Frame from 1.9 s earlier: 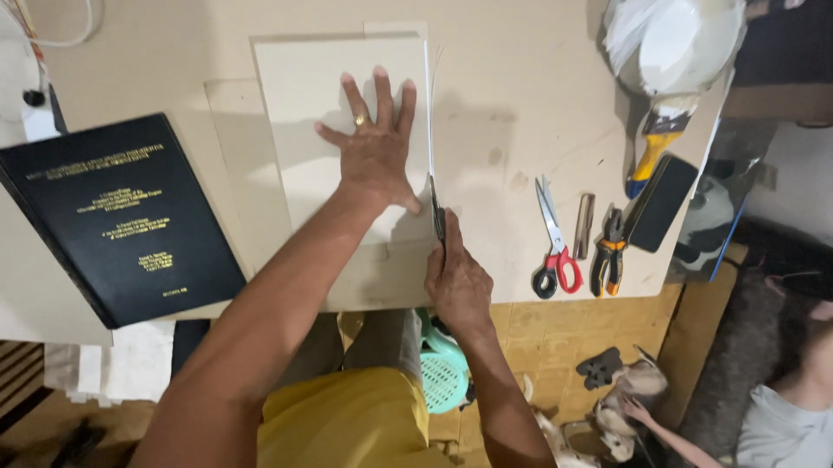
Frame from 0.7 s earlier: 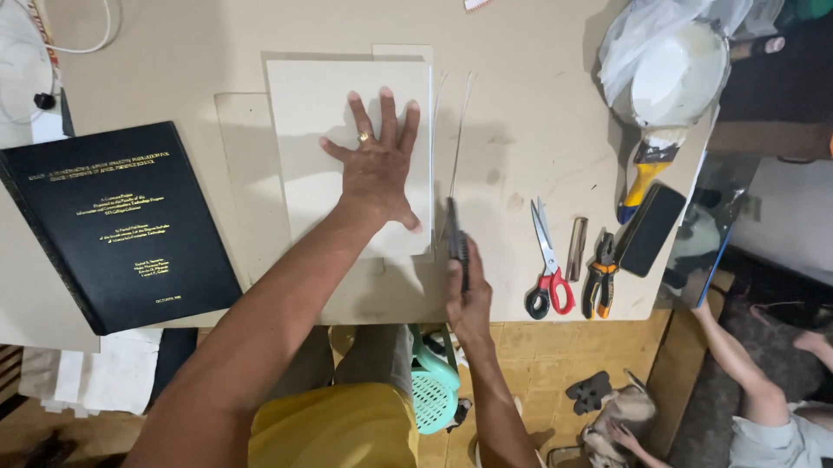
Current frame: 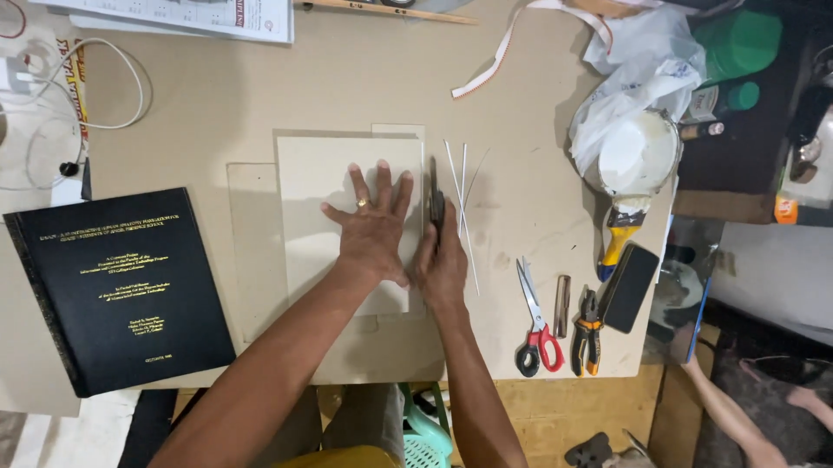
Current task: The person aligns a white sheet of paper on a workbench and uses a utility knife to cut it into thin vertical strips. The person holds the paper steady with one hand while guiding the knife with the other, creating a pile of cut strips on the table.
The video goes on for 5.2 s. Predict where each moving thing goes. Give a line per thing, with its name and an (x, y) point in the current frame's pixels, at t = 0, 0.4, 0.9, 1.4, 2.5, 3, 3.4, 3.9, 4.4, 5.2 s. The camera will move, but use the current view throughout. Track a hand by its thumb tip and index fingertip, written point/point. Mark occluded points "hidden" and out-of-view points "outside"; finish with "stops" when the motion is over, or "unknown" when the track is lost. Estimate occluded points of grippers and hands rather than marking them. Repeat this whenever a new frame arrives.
black utility knife: (436, 202) (429, 179) (428, 179) (429, 177) (428, 329) (442, 339) (433, 252) (433, 227) (433, 183) (438, 194)
right hand: (429, 227)/(447, 198) (425, 207)/(442, 178) (423, 206)/(439, 177) (428, 204)/(441, 175) (424, 361)/(437, 329) (438, 368)/(452, 339) (435, 277)/(444, 248) (431, 252)/(444, 225) (431, 205)/(446, 178) (436, 216)/(446, 194)

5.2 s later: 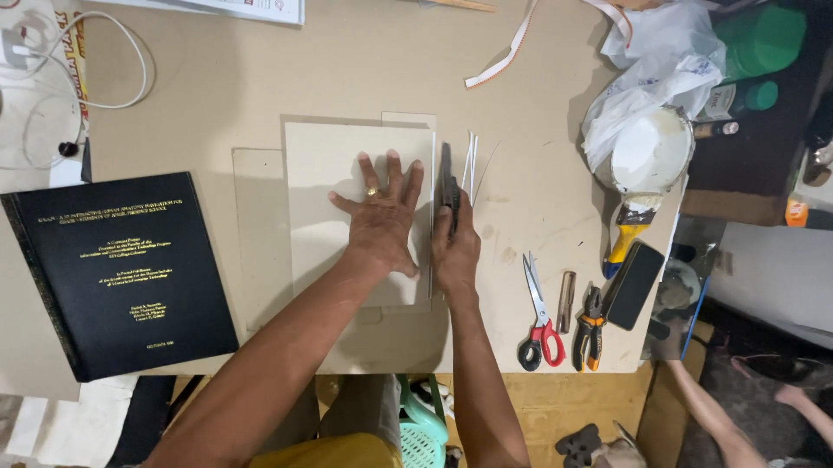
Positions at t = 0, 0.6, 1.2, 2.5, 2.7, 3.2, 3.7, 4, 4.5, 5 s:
black utility knife: (448, 186) (466, 220) (472, 190) (438, 171) (438, 167) (438, 189) (434, 253) (433, 295) (429, 333) (443, 345)
left hand: (404, 279)/(416, 169) (400, 270)/(416, 165) (402, 269)/(416, 163) (399, 270)/(418, 163) (396, 271)/(419, 163) (390, 268)/(419, 164) (406, 273)/(418, 162) (415, 279)/(419, 161) stops
right hand: (445, 209)/(455, 186) (458, 238)/(469, 217) (444, 205)/(449, 210) (431, 192)/(446, 166) (434, 192)/(446, 166) (437, 213)/(448, 187) (432, 277)/(446, 249) (430, 320)/(443, 291) (428, 363)/(439, 330) (435, 369)/(449, 342)

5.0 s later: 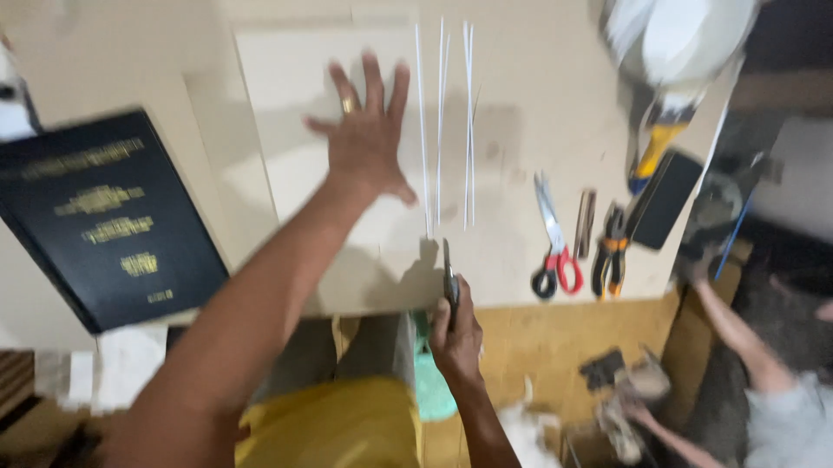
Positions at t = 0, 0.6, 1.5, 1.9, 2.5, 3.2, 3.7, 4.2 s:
black utility knife: (450, 281) (433, 87) (428, 81) (429, 78) (431, 147) (434, 263) (459, 257) (432, 87)
left hand: (412, 211)/(403, 72) (406, 210)/(405, 76) (398, 204)/(405, 76) (386, 205)/(407, 75) (390, 198)/(405, 77) (411, 212)/(403, 73) (407, 212)/(401, 77) (406, 208)/(404, 75)
right hand: (443, 305)/(457, 277) (429, 115)/(444, 79) (428, 113)/(440, 80) (428, 111)/(442, 78) (432, 178)/(443, 147) (432, 292)/(444, 261) (452, 281)/(463, 248) (429, 114)/(440, 79)

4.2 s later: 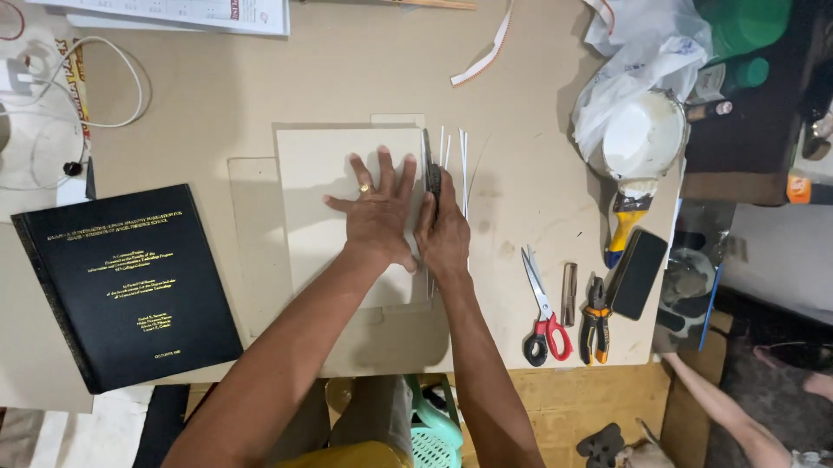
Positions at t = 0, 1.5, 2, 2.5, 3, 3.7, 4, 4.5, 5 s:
black utility knife: (432, 173) (431, 223) (433, 302) (430, 343) (439, 291) (478, 259) (435, 182) (431, 172) (429, 167)
thin white paper strips: (461, 189) (461, 189) (461, 189) (461, 189) (461, 189) (475, 199) (478, 211) stops
right hand: (429, 195)/(439, 167) (432, 248)/(442, 225) (431, 328)/(442, 299) (428, 365)/(440, 338) (443, 309)/(443, 282) (468, 278)/(486, 250) (428, 207)/(447, 178) (425, 196)/(443, 166) (425, 191)/(436, 161)

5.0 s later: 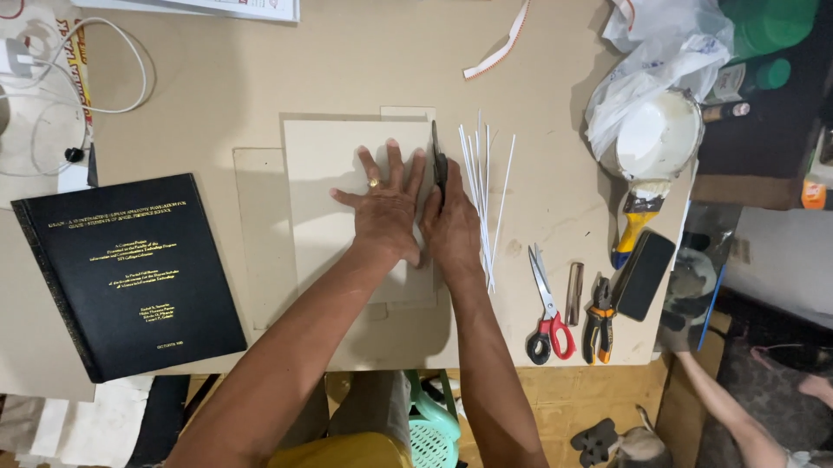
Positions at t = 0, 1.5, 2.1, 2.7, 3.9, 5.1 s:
black utility knife: (439, 162) (437, 267) (434, 330) (451, 320) (439, 168) (439, 215)
left hand: (398, 265)/(420, 157) (418, 274)/(418, 156) (418, 276)/(419, 156) (419, 276)/(418, 156) (409, 270)/(418, 157) (401, 261)/(418, 158)
right hand: (433, 187)/(446, 156) (434, 296)/(449, 265) (431, 362)/(444, 329) (456, 340)/(453, 307) (433, 192)/(449, 162) (436, 245)/(447, 213)

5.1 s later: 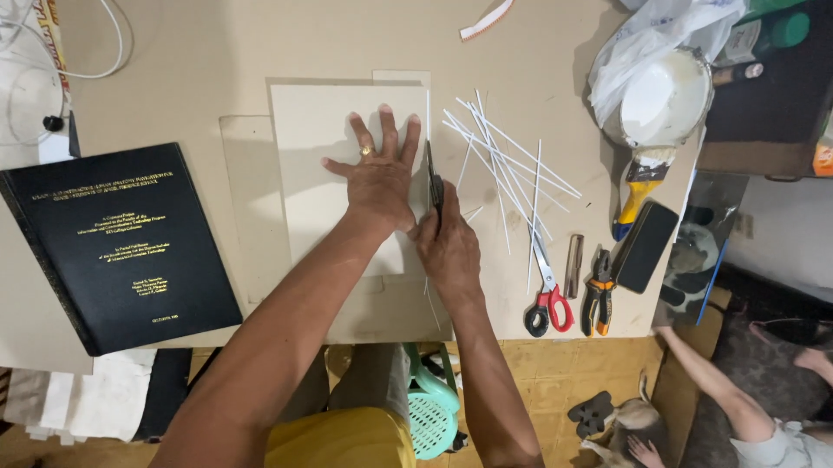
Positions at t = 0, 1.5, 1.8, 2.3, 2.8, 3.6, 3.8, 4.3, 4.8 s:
black utility knife: (435, 183) (452, 261) (474, 234) (488, 220) (436, 136) (434, 128) (435, 131) (433, 162) (434, 215)
left hand: (396, 232)/(412, 123) (413, 247)/(412, 121) (408, 245)/(410, 123) (410, 247)/(411, 124) (406, 242)/(411, 124) (403, 237)/(413, 123) (403, 239)/(413, 123) (393, 236)/(411, 123) (403, 238)/(411, 124)
right hand: (432, 214)/(444, 181) (451, 282)/(451, 251) (459, 252)/(472, 228) (475, 233)/(494, 206) (428, 161)/(444, 129) (428, 154)/(443, 124) (433, 162)/(445, 131) (431, 192)/(444, 162) (436, 243)/(444, 215)

